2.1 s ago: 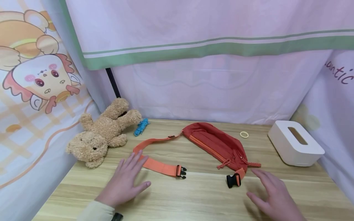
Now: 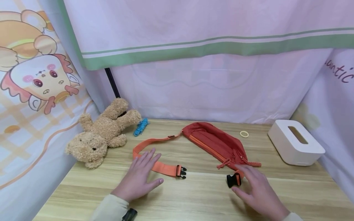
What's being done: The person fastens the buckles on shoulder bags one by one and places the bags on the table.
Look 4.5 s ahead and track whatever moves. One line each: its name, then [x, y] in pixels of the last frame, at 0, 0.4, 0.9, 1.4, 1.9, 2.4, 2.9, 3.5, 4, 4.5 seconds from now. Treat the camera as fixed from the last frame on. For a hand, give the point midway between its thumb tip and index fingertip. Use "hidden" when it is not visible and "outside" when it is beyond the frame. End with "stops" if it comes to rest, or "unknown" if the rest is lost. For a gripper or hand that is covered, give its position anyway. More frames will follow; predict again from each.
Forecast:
left hand: [159, 166] [161, 166] [165, 165] [168, 166] [168, 167] [169, 169] [169, 171] [173, 170] [177, 170] [178, 171]

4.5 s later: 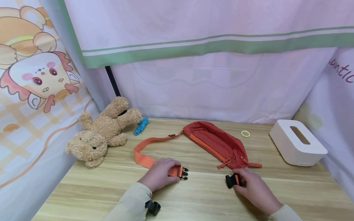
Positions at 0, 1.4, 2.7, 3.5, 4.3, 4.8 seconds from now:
right hand: [229, 178] [225, 175] [220, 175] [219, 173] [218, 173] [216, 173]

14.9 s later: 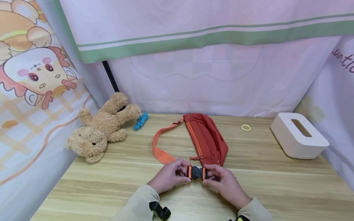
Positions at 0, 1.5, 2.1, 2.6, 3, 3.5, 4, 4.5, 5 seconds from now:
left hand: [189, 173] [192, 173] [192, 174] [191, 178] [194, 178] [194, 179] [193, 175] [189, 169] [186, 167]

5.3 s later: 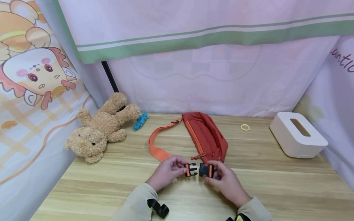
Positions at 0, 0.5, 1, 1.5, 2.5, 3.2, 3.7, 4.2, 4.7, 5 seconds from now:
right hand: [203, 171] [201, 171] [200, 172] [199, 173] [196, 176] [197, 175] [199, 173] [199, 173] stops

